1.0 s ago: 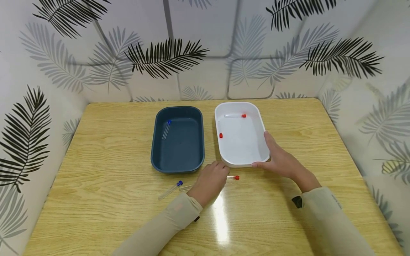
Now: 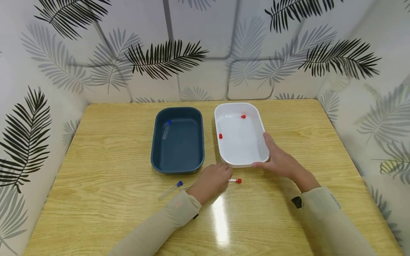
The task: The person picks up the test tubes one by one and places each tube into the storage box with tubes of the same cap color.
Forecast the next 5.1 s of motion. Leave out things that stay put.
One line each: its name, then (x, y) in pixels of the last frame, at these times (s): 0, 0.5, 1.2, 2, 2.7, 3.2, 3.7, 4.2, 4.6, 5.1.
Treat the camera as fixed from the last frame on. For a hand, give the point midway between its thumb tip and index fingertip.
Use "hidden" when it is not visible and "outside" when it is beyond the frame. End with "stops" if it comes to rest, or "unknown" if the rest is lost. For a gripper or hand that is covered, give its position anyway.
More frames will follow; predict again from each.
clear test tube with red cap: (231, 180) (236, 181) (240, 157) (247, 128) (255, 112) (252, 111) (254, 106) (249, 112) (245, 119) (244, 125)
left hand: (227, 173) (230, 176) (238, 158) (246, 131) (253, 115) (250, 114) (252, 109) (249, 114) (244, 121) (242, 126)

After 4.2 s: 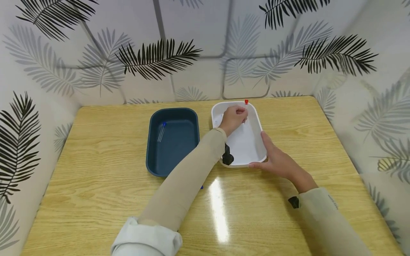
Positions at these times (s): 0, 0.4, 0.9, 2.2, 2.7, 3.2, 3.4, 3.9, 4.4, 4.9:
clear test tube with red cap: (245, 112) (241, 119) (240, 125) (248, 130) stops
left hand: (245, 114) (240, 121) (238, 126) (239, 127) (239, 128) (244, 121) (246, 118) (235, 113) (199, 124) (170, 138)

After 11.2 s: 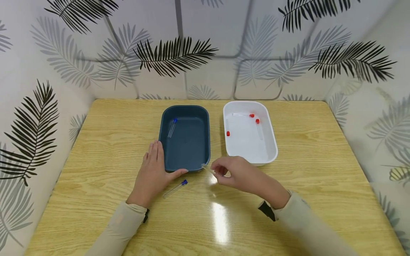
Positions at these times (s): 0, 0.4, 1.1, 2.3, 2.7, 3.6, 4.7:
clear test tube with blue cap: (212, 171) (212, 144) (189, 104) (179, 113) (179, 118) (180, 126) (179, 128)
right hand: (214, 169) (216, 147) (191, 108) (181, 112) (182, 119) (183, 127) (182, 128)

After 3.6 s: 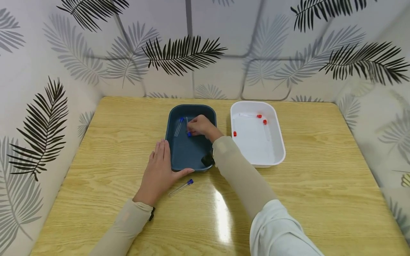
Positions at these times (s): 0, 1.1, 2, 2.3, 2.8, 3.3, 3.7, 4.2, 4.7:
right hand: (190, 127) (189, 127) (189, 125) (186, 123) (195, 117) (212, 125) (216, 142) (212, 152) (209, 153)

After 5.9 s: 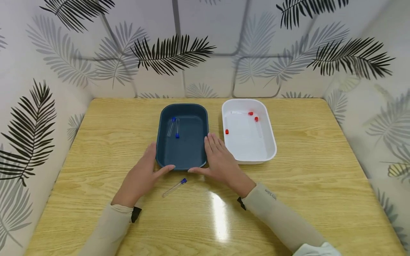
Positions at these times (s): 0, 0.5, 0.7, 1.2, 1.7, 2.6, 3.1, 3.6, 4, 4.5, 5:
clear test tube with blue cap: (174, 188) (174, 188) (174, 188) (175, 186) (175, 186) (177, 190) (179, 197) (180, 193) (172, 178) (167, 159) (174, 132)
left hand: (169, 153) (165, 174) (172, 179) (180, 181) (182, 181) (183, 185) (185, 191) (186, 188) (179, 174) (175, 157) (181, 129)

